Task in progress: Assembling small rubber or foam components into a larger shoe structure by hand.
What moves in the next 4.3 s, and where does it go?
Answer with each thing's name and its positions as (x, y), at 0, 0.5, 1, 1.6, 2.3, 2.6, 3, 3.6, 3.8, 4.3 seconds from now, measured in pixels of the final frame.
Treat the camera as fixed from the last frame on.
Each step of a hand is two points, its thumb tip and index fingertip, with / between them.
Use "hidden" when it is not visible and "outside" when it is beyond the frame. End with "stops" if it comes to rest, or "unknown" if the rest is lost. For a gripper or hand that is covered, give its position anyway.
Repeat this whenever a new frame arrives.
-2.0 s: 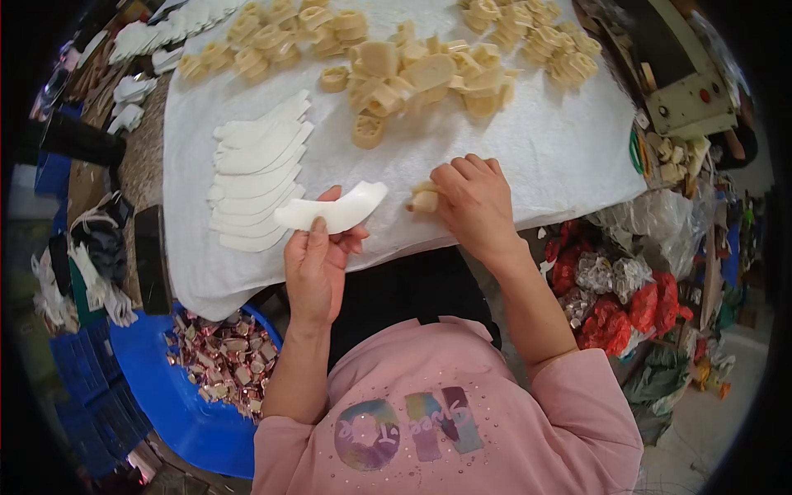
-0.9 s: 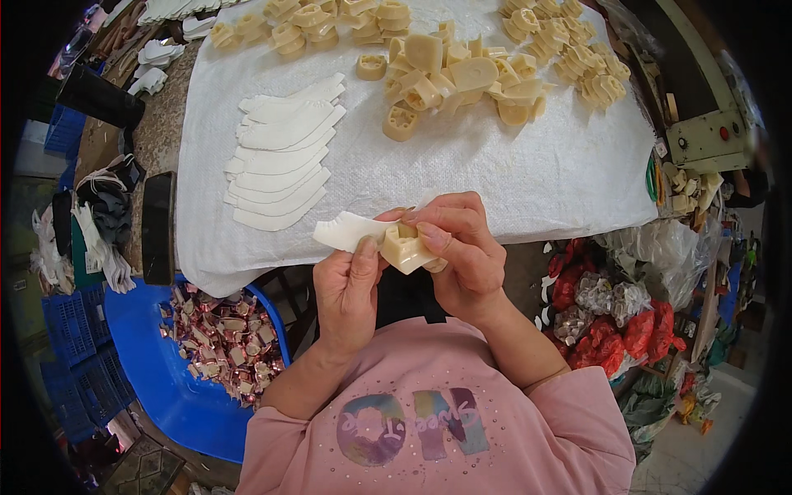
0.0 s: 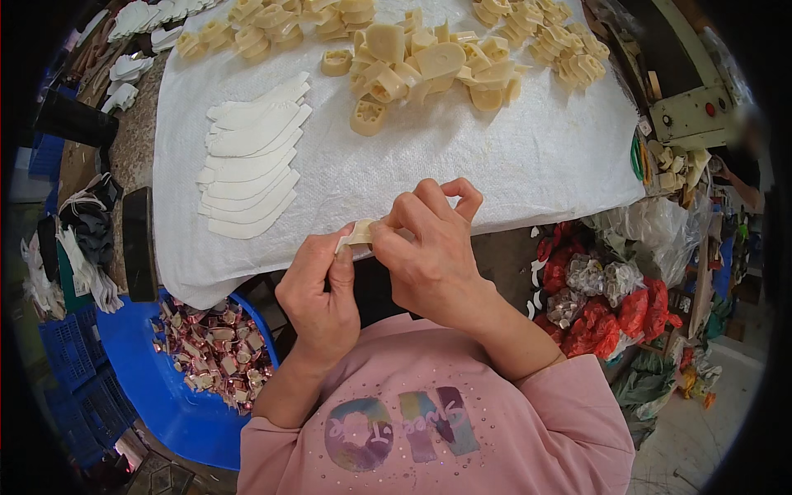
white curved strip with metallic pink face: (350, 245) (366, 241) (368, 230) (370, 217) (376, 249) (382, 246) (391, 265) (372, 233) (380, 236) (381, 238)
beige plastic heel block: (363, 233) (381, 240) (375, 258) (359, 243) (380, 250) (376, 254) (387, 267) (377, 238) (389, 242) (373, 236)
left hand: (343, 244)/(347, 228) (356, 252)/(355, 229) (375, 249)/(363, 253) (357, 259)/(348, 258) (371, 271)/(375, 268) (368, 258)/(360, 266) (380, 268)/(373, 278) (376, 241)/(367, 231) (383, 241)/(377, 233) (366, 245)/(355, 244)
right hand: (389, 248)/(383, 250) (388, 249)/(378, 240) (397, 267)/(374, 263) (403, 244)/(394, 228) (401, 255)/(383, 242) (396, 238)/(383, 225) (392, 263)/(375, 226) (388, 233)/(383, 221) (391, 233)/(389, 222) (403, 221)/(395, 205)

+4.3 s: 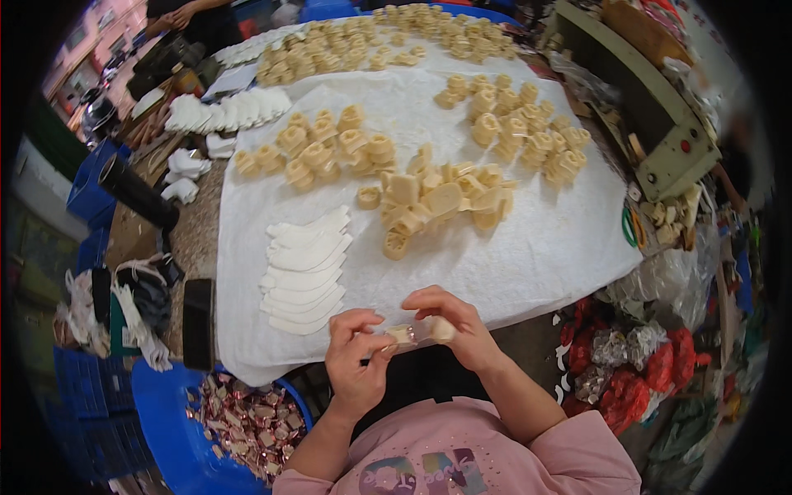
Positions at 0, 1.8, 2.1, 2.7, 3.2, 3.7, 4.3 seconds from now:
white curved strip with metallic pink face: (408, 337) (400, 348) (399, 342) (395, 329) (400, 348) (395, 322) (400, 333)
beige plastic heel block: (402, 335) (404, 353) (402, 349) (399, 339) (409, 349) (400, 338) (404, 335)
left hand: (397, 342)/(389, 342) (383, 346)/(383, 305) (384, 339)/(390, 306) (396, 345)/(385, 303) (411, 356)/(399, 313) (379, 335)/(386, 292) (426, 356)/(389, 302)
right hand: (424, 324)/(418, 313) (400, 350)/(380, 334) (403, 351)/(384, 327) (415, 337)/(388, 319) (411, 335)/(396, 330) (438, 316)/(400, 309) (409, 337)/(407, 319)

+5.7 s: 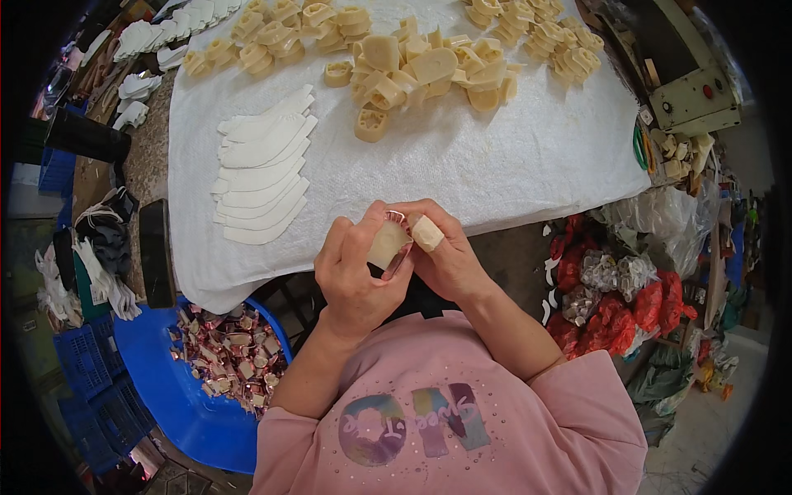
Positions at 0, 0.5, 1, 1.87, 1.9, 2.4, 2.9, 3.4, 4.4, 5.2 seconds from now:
white curved strip with metallic pink face: (398, 223) (396, 246) (250, 271) hidden hidden hidden hidden hidden hidden hidden
beige plastic heel block: (389, 244) (389, 240) (242, 279) hidden hidden hidden hidden hidden hidden hidden
white curved strip with metallic pink face: hidden hidden hidden hidden hidden (263, 164) (280, 186) (319, 214) (337, 205) (341, 228)
beige plastic heel block: (370, 124) (370, 124) (370, 124) (370, 124) (370, 124) (370, 124) (370, 124) (374, 115) (438, 161) (384, 242)
fanned stack of white curved strips: (262, 171) (262, 171) (262, 171) (249, 176) (249, 178) (248, 201) (260, 204) stops
left hand: (400, 242)/(377, 205) (392, 237)/(374, 203) (256, 277)/(226, 259) (290, 224)/(279, 189) (298, 217)/(288, 181) (318, 233)/(302, 198) (323, 236)/(302, 195) (307, 213)/(331, 194) (326, 211)/(346, 187) (343, 234)/(373, 203)
right hand: (409, 214)/(384, 216) (397, 222)/(383, 211) (348, 211)/(339, 188) (324, 137)/(315, 122) (324, 138)/(316, 125) (295, 179)/(288, 170) (345, 168)/(339, 143) (365, 167)/(352, 138) (461, 179)/(448, 147) (401, 235)/(399, 224)

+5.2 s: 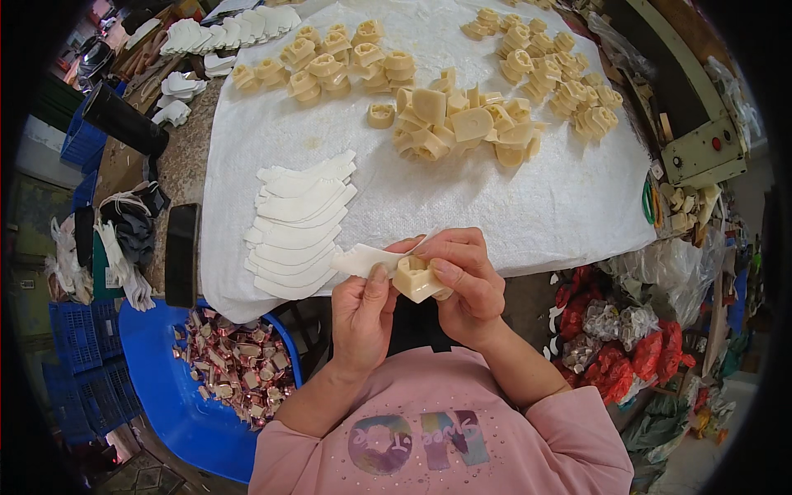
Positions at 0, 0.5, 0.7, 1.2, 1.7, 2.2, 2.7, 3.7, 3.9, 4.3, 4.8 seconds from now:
white curved strip with metallic pink face: (377, 261) (378, 262) (381, 262) (394, 274) (394, 275) (392, 259) (390, 241) (408, 276) (421, 279) (415, 291) (405, 271)
beige plastic heel block: (416, 278) (414, 270) (413, 269) (407, 262) (410, 275) (411, 291) (375, 259) (412, 277) (415, 287) (412, 289) (415, 274)
left hand: (378, 267)/(406, 242) (376, 271)/(400, 241) (363, 273)/(380, 246) (391, 277)/(391, 254) (392, 281)/(389, 267) (408, 284)/(398, 284) (374, 276)/(370, 274) (399, 291)/(405, 288) (406, 294)/(397, 297) (412, 293)/(406, 295) (411, 273)/(404, 268)
right hand: (428, 273)/(432, 265) (427, 260)/(433, 252) (427, 273)/(426, 264) (424, 282)/(418, 276) (419, 284)/(414, 274) (421, 295)/(410, 291) (416, 290)/(415, 265) (431, 280)/(418, 271) (427, 279)/(419, 264) (417, 282)/(408, 250) (425, 268)/(420, 253)

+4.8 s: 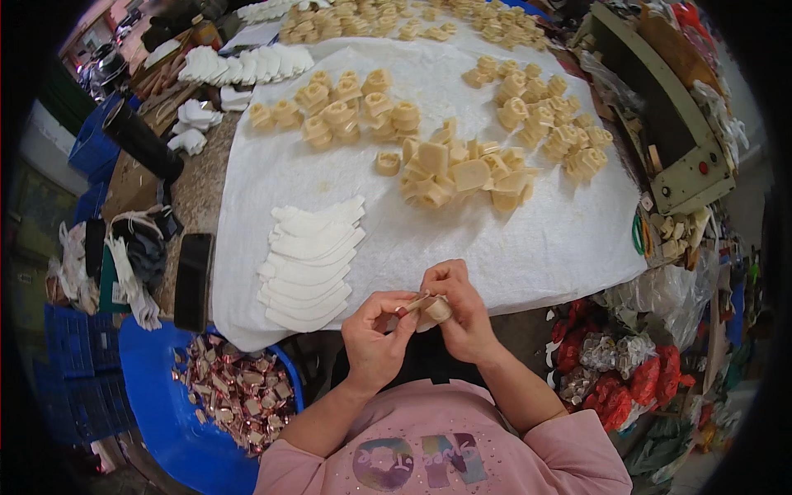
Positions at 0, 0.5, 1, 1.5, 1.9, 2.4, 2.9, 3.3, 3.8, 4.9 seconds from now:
white curved strip with metallic pink face: (407, 309) (404, 316) (413, 308) (402, 315) (402, 337) (394, 322) (386, 308) (397, 325) (402, 337) (405, 323)
beige plastic heel block: (417, 312) (416, 318) (417, 306) (402, 324) (412, 348) (403, 331) (395, 314) (398, 312) (404, 322) (399, 309)
left hand: (413, 311)/(406, 307) (416, 317)/(407, 312) (408, 334)/(407, 314) (394, 320)/(397, 284) (401, 343)/(405, 293) (386, 318)/(383, 287) (393, 340)/(368, 271) (411, 327)/(395, 290) (417, 329)/(409, 299) (416, 310)/(391, 281)
right hand: (426, 307)/(421, 294) (420, 307)/(424, 300) (424, 320)/(415, 280) (408, 330)/(405, 302) (399, 328)/(389, 330) (406, 335)/(381, 309) (398, 324)/(398, 293) (420, 301)/(408, 298) (416, 305)/(413, 304) (414, 289)/(395, 288)

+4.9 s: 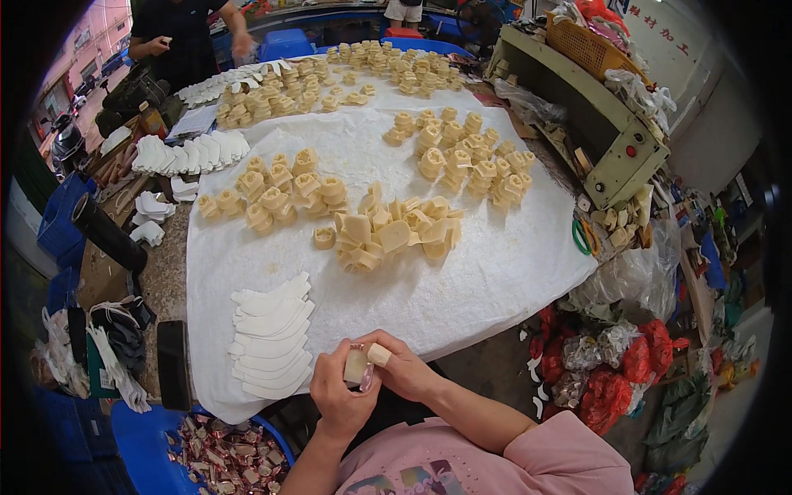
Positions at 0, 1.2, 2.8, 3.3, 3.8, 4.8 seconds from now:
white curved strip with metallic pink face: hidden (276, 301) (327, 353) (334, 339) stops
beige plastic heel block: hidden hidden (435, 250) (435, 250) (433, 251) (378, 297)
left hand: (372, 364)/(343, 344) (221, 425)/(199, 409) (312, 352)/(314, 323) (313, 332)/(336, 322) stops
right hand: (366, 346)/(350, 349) (323, 316)/(306, 302) (352, 344)/(353, 337) (435, 268)/(451, 241) (433, 272)/(442, 233) (391, 307)/(396, 262)

